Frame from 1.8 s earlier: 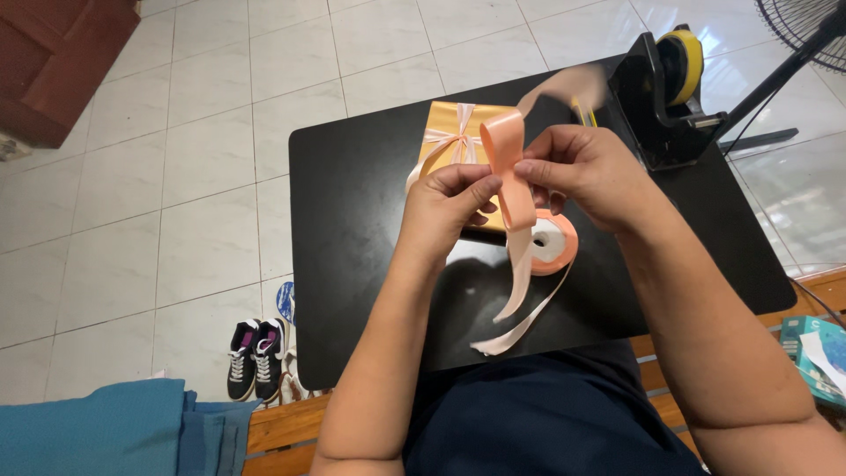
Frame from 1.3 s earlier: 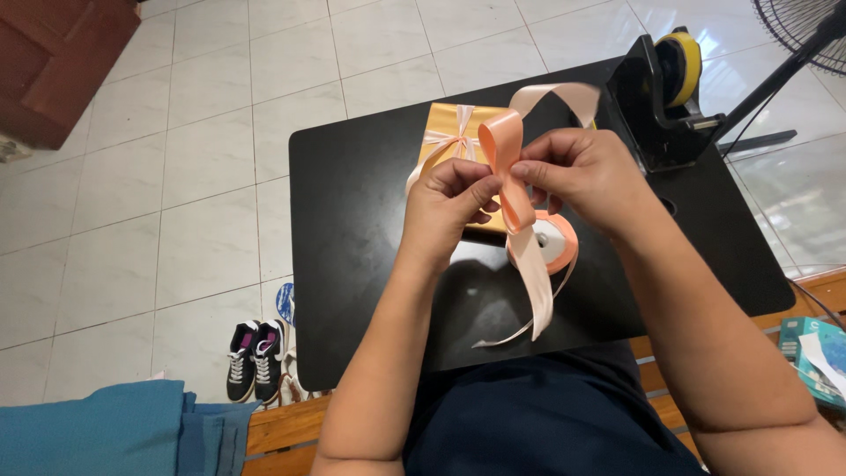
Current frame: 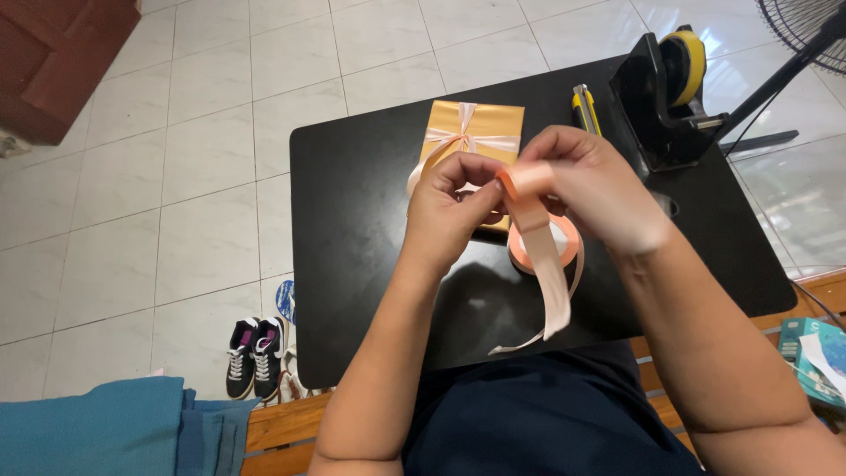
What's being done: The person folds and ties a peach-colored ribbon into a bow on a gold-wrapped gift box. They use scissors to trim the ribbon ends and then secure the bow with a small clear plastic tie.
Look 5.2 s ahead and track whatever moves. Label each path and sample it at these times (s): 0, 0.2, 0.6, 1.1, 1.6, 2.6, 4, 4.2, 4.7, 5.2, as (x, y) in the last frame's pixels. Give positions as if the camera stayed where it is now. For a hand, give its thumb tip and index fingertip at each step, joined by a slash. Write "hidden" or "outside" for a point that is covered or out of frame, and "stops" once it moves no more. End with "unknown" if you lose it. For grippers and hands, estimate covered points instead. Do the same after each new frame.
peach ribbon bow piece: (526, 192) (531, 195) (530, 194) (517, 190) (515, 188) (528, 246) (516, 201) (518, 199) (525, 187) (492, 172)
black-handled scissors: (664, 205) (664, 205) (664, 205) (664, 205) (664, 205) (664, 205) (664, 205) (664, 205) (640, 208) (627, 209)
left hand: (501, 181)/(501, 174) (496, 178)/(498, 163) (510, 174)/(504, 178) (505, 184)/(504, 188) (527, 197)/(513, 183) (519, 248)/(553, 217) (516, 210)/(514, 216) (522, 206)/(521, 212) (519, 182)/(535, 184) (484, 167)/(505, 184)
right hand: (524, 175)/(528, 172) (533, 171)/(533, 169) (543, 170)/(534, 172) (558, 149)/(536, 131) (526, 185)/(532, 176) (557, 263)/(524, 218) (532, 204)/(538, 197) (530, 201)/(540, 196) (551, 187)/(551, 178) (645, 233)/(652, 210)

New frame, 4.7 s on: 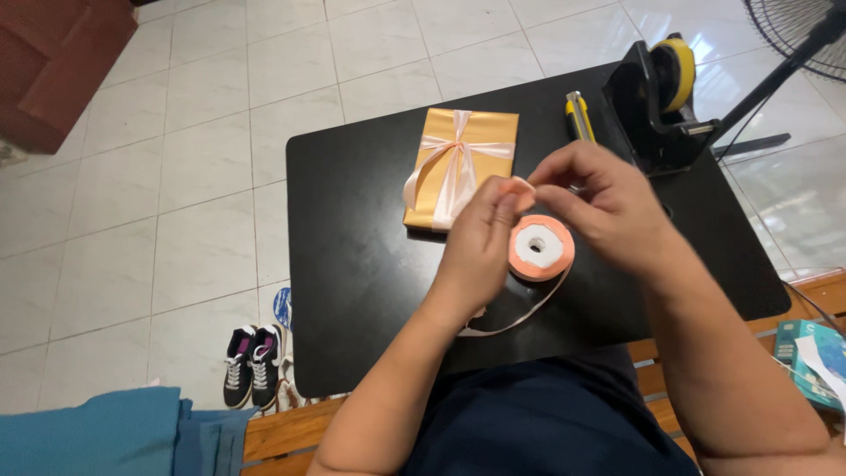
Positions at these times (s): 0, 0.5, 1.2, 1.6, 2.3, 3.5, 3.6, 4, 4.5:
peach ribbon bow piece: (520, 196) (487, 181) (490, 179) (490, 179) (496, 185) (530, 210) (531, 209) (531, 217) (534, 226)
black-handled scissors: (634, 214) (622, 214) (604, 234) (560, 246) (553, 241) (568, 249) (569, 246) (561, 253) (560, 256)
left hand: (512, 191)/(529, 192) (479, 176)/(500, 193) (482, 171)/(505, 188) (484, 176)/(506, 189) (490, 186)/(512, 197) (522, 212)/(535, 210) (524, 211)/(533, 209) (523, 219)/(528, 217) (527, 232)/(532, 223)
right hand: (545, 194)/(545, 186) (641, 238)/(647, 215) (654, 269)/(591, 268) (591, 274)/(547, 286) (593, 261)/(535, 270) (631, 274)/(547, 289) (633, 271)/(550, 292) (621, 284)/(558, 308) (631, 290)/(550, 305)

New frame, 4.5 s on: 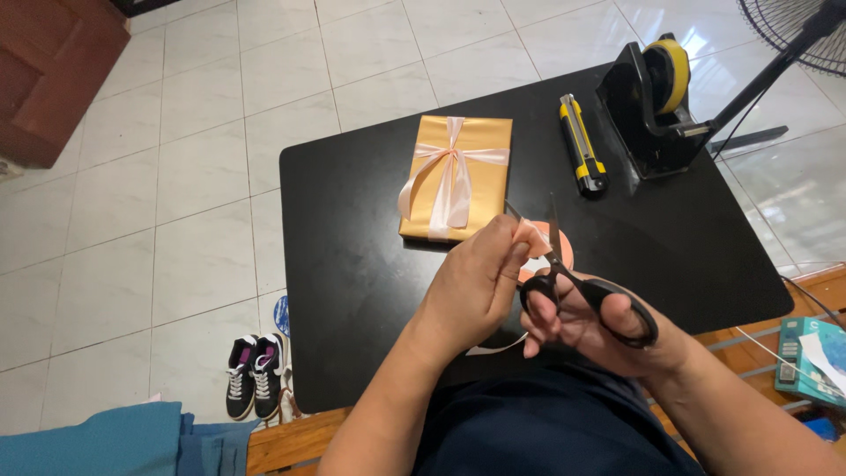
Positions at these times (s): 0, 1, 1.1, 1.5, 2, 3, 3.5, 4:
peach ribbon bow piece: (531, 238) (527, 241) (526, 241) (506, 233) (512, 228) (530, 238) (530, 238) (501, 219)
black-handled scissors: (559, 267) (555, 268) (554, 268) (569, 281) (556, 273) (563, 267) (562, 265) (600, 268)
left hand: (524, 244)/(529, 235) (523, 245)/(524, 244) (522, 244)/(523, 245) (500, 233)/(509, 233) (505, 230)/(515, 232) (519, 239)/(546, 242) (519, 243)/(531, 243) (496, 224)/(513, 226)
right hand: (633, 304)/(549, 317) (620, 301)/(555, 326) (620, 300)/(563, 327) (648, 320)/(524, 288) (630, 306)/(519, 300) (647, 300)/(544, 319) (646, 296)/(570, 321) (587, 319)/(568, 286)

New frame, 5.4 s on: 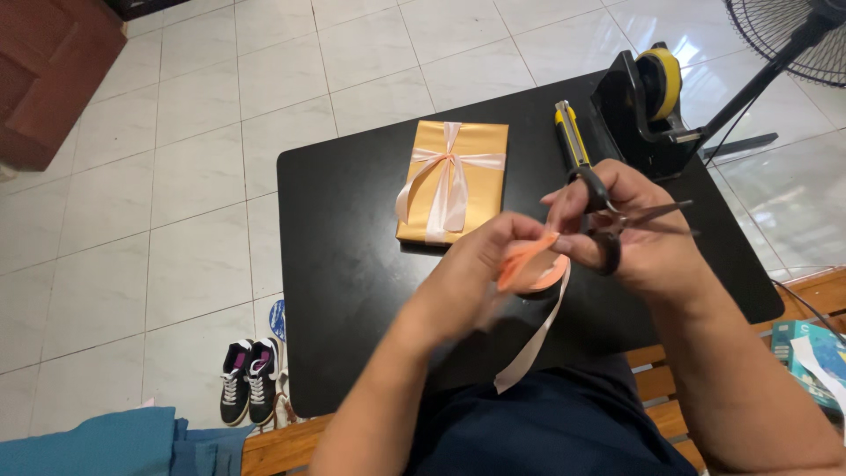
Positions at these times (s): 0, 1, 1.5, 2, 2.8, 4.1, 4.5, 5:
peach ribbon bow piece: (526, 262) (527, 256) (536, 256) (495, 231) (507, 231) stops
black-handled scissors: (612, 219) (597, 200) (594, 205) (577, 272) (551, 271) (558, 266) stops
left hand: (544, 273)/(546, 242) (517, 240)/(535, 253) (530, 241)/(561, 245) (485, 214)/(509, 218) (505, 234)/(515, 228) (504, 237)/(497, 203) (503, 235)/(485, 208) (509, 238)/(500, 200)
right hand: (561, 250)/(576, 211) (560, 262)/(548, 196) (553, 253)/(548, 210) (623, 318)/(562, 325) (606, 305)/(537, 322) (618, 309)/(523, 307) (620, 298)/(523, 301) (629, 292)/(529, 311)

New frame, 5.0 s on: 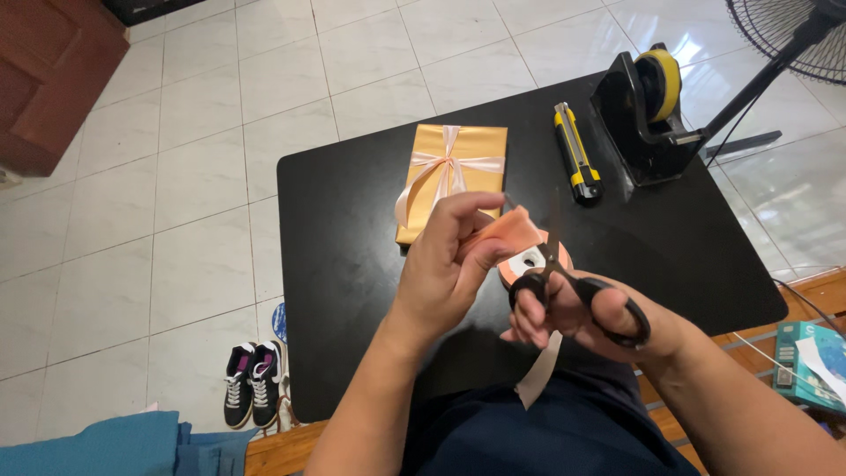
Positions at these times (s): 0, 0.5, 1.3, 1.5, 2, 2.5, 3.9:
peach ribbon bow piece: (509, 231) (514, 236) (519, 252) (519, 252) (519, 252) (485, 218) (519, 221)
black-handled scissors: (554, 267) (548, 269) (543, 281) (541, 278) (541, 281) (547, 276) (580, 248)
left hand: (506, 241)/(497, 203) (507, 240)/(514, 230) (507, 254)/(513, 243) (509, 253)/(513, 243) (511, 257)/(520, 246) (483, 224)/(490, 217) (494, 204)/(517, 193)
right hand: (627, 297)/(527, 315) (600, 297)/(547, 320) (614, 333)/(524, 319) (585, 324)/(528, 327) (596, 327)/(532, 327) (562, 329)/(529, 302) (531, 240)/(537, 211)

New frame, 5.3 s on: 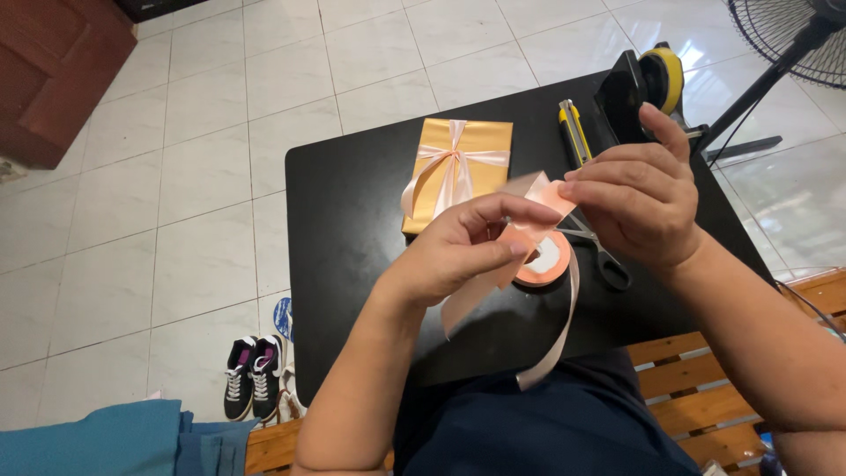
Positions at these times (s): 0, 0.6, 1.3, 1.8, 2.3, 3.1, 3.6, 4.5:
peach ribbon bow piece: (531, 221) (607, 221) (837, 359) (775, 296) (623, 200) (509, 153) (461, 166) (470, 163)
clear bag of twist ties: hidden hidden outside outside (721, 307) (530, 188) (446, 134) (436, 73)
left hand: (527, 248)/(551, 217) (593, 244)/(625, 222) (820, 364)/outside (754, 307)/(801, 296) (615, 207)/(646, 182) (501, 195)/(528, 163) (464, 186)/(470, 161) (472, 192)/(484, 165)
right hand: (568, 183)/(566, 191) (663, 205)/(666, 186) outside (696, 423)/(713, 403) (741, 314)/(753, 312) (589, 165)/(587, 164) (533, 173)/(533, 119) (511, 136)/(527, 121)

